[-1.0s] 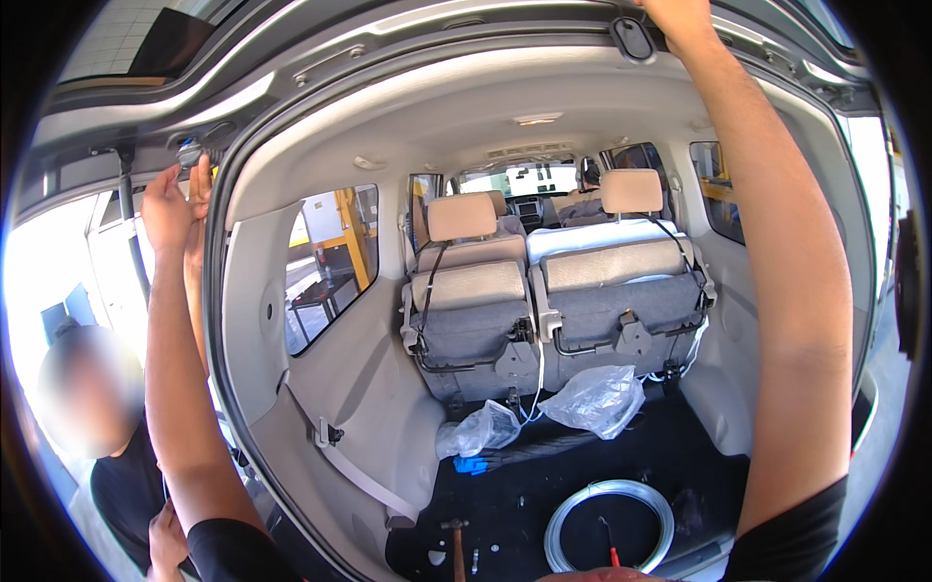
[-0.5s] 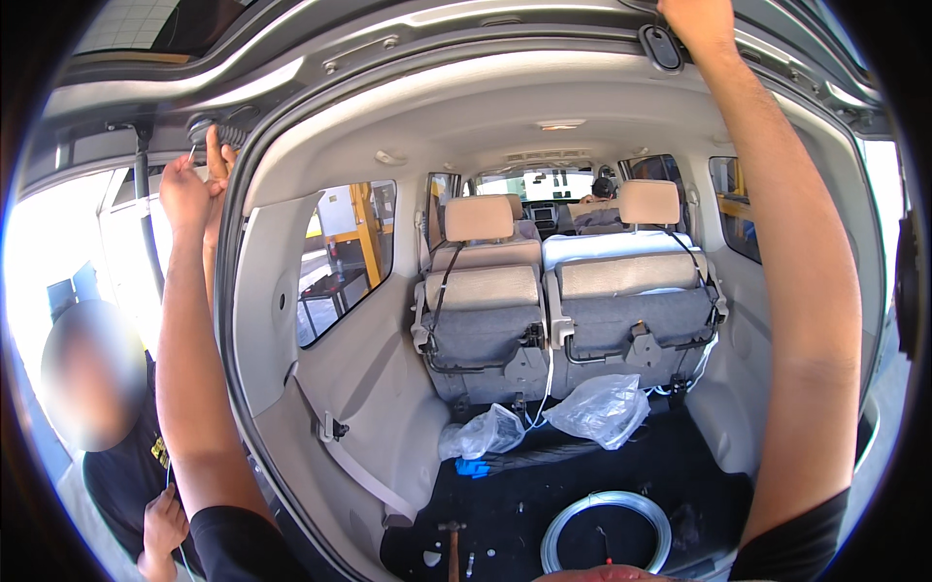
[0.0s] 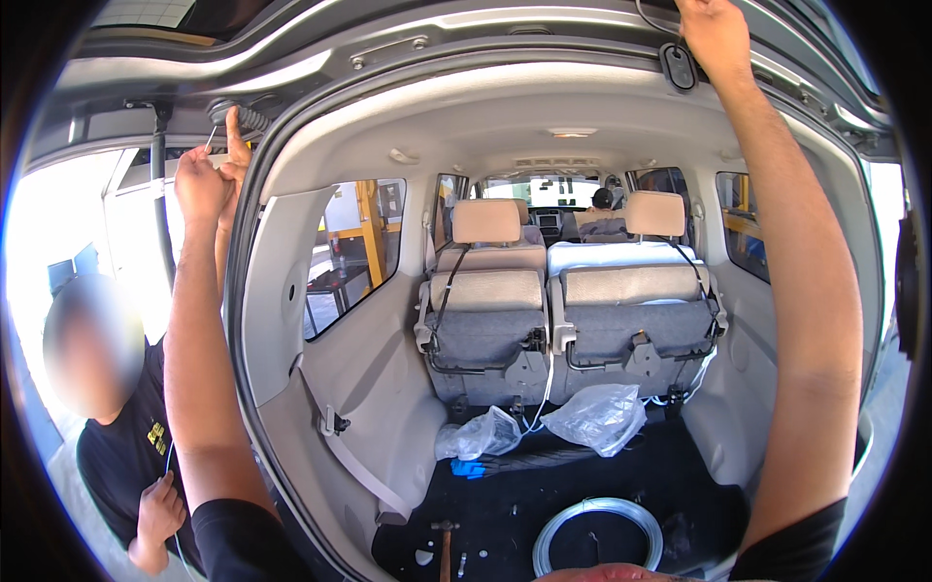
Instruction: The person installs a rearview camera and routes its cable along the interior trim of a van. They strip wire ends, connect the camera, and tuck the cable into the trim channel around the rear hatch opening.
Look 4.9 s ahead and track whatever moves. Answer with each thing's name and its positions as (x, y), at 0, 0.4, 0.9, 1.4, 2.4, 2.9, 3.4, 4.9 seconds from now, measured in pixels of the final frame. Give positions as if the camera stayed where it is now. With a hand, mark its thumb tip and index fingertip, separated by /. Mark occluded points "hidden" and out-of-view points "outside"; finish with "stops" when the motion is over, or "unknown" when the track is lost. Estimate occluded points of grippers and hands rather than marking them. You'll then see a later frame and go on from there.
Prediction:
black cable with oval end piece: (677, 64) (693, 65) (700, 72) (698, 74) (703, 81) (707, 75) (700, 69) (695, 89)
thin silver guide wire: (211, 137) (226, 125) (226, 130) (217, 133) stops
left hand: (203, 154)/(207, 153) (214, 134)/(220, 122) (218, 143)/(219, 133) (263, 112)/(237, 93) (381, 51)/(334, 42) (373, 55)/(330, 54) (374, 62)/(344, 42) (378, 59)/(348, 38)
right hand: outside outside outside outside (690, 2)/(687, 0) outside outside outside

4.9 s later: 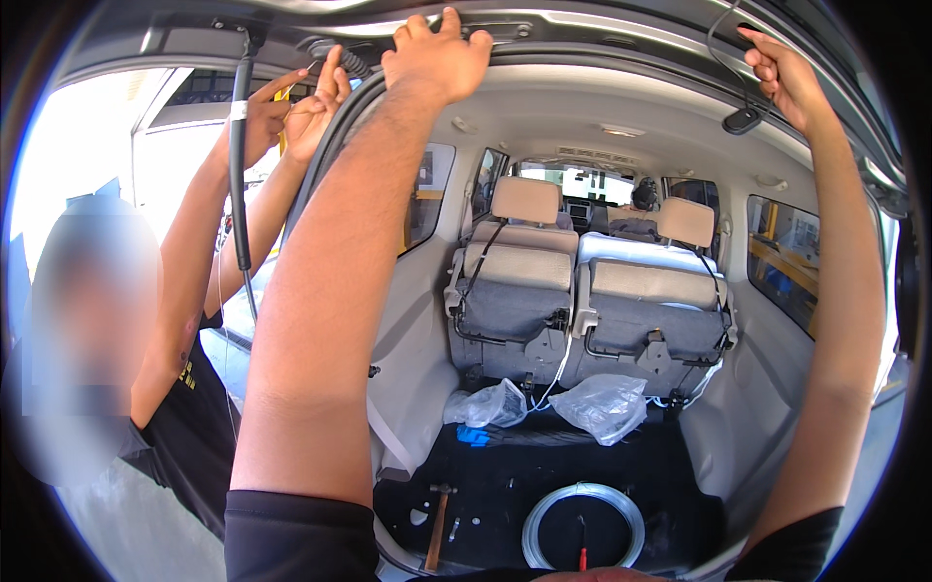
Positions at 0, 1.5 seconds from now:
black cable with oval end piece: (741, 118) (711, 101)
right hand: (754, 35)/(739, 27) (728, 21)/(727, 28)

